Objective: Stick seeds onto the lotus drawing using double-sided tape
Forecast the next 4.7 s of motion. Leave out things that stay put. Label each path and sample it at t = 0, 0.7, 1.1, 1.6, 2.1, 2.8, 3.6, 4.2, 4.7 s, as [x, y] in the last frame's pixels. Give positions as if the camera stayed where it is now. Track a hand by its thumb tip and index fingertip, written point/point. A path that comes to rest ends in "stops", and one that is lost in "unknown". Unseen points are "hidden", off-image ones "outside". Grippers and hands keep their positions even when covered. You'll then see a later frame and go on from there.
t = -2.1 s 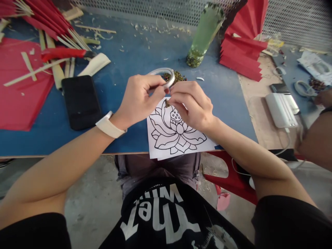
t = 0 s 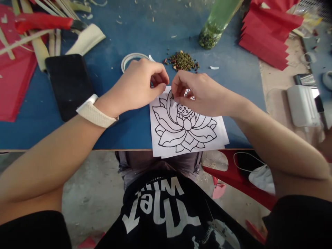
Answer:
left hand: [165, 88]/[167, 90] [164, 88]/[166, 92] [165, 89]/[167, 93] [167, 101]/[168, 104] [168, 108]/[170, 109] [169, 106]/[172, 106] [172, 108]/[171, 107] [171, 111]/[166, 116] [172, 105]/[171, 108]
right hand: [178, 104]/[177, 96] [174, 102]/[172, 100] [169, 104]/[171, 101] [172, 101]/[175, 92] [171, 102]/[177, 92] [182, 96]/[171, 96] [172, 97]/[171, 95] [174, 94]/[167, 95] [177, 95]/[168, 98]

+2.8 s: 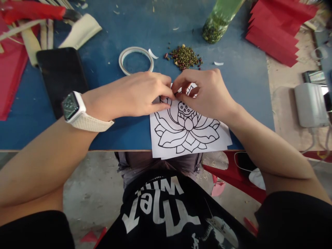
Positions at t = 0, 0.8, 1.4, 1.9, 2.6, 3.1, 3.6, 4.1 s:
left hand: [169, 104]/[173, 104] [172, 106]/[172, 105] [172, 110]/[167, 114] [173, 104]/[172, 107] [173, 107]/[171, 107] [172, 108]/[168, 110] [171, 106]/[171, 106] [168, 108]/[166, 117]
right hand: [183, 94]/[172, 94] [172, 94]/[172, 93] [175, 91]/[167, 93] [178, 93]/[169, 96] [179, 98]/[178, 109] [179, 97]/[178, 105] [180, 96]/[171, 102] [180, 97]/[174, 104]

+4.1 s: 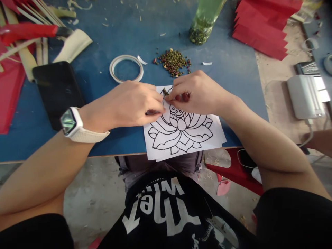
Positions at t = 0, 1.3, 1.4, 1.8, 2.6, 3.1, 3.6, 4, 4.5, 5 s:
left hand: [161, 110]/[160, 119] [165, 104]/[162, 108] [165, 103]/[162, 107] [164, 102]/[163, 105] [165, 102]/[162, 104] [163, 100]/[162, 102] [161, 98]/[162, 102] [163, 102]/[160, 106] [162, 101]/[162, 103] [162, 105]/[161, 108]
right hand: [172, 99]/[167, 106] [170, 100]/[165, 100] [171, 100]/[165, 100] [170, 100]/[166, 100] [167, 100]/[165, 98] [167, 100]/[166, 97] [168, 103]/[172, 99] stops

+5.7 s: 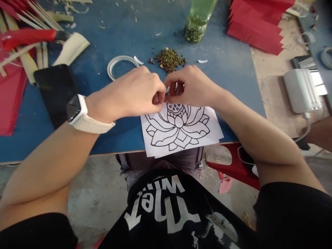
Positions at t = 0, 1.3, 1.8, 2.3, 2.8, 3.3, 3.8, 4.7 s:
right hand: [166, 102]/[165, 97] [171, 99]/[161, 94] [169, 96]/[162, 94] stops

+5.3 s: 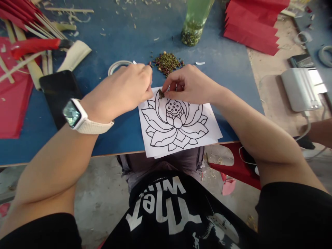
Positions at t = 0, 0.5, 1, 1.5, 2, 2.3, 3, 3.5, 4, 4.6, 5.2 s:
white double-sided tape roll: [122, 71] [122, 71] [122, 71] [128, 73] [156, 61] [150, 62] [149, 60] [148, 59] [147, 59] [155, 64] [155, 67]
right hand: [164, 98]/[163, 94] [164, 97]/[164, 95] [166, 94]/[163, 93] [162, 90]/[160, 89] [162, 68]/[160, 67] [158, 74]/[157, 75] [161, 70]/[162, 70] [158, 70]/[157, 60] [165, 75]/[162, 77] [165, 73]/[165, 77] [164, 74]/[158, 81]

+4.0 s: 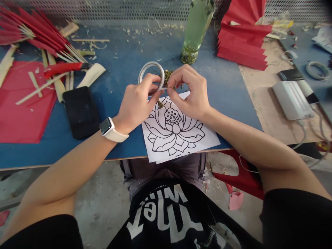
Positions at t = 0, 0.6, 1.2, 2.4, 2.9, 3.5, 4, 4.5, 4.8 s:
white double-sided tape roll: [151, 77] [158, 82] [158, 84] [126, 77] [121, 81] stops
small piece of white tape: [164, 89] [162, 91] [161, 89] [164, 108] [163, 110] [163, 110] [164, 112] stops
left hand: [160, 91]/[161, 85] [170, 90]/[165, 95] [159, 92]/[163, 100] [135, 84]/[132, 90] unknown
right hand: [166, 89]/[164, 90] [167, 88]/[167, 91] [165, 89]/[161, 94] [159, 110]/[167, 104] [159, 114]/[163, 97] [161, 110]/[165, 109] [164, 111]/[163, 112] [167, 110]/[164, 113] [167, 109]/[164, 114]

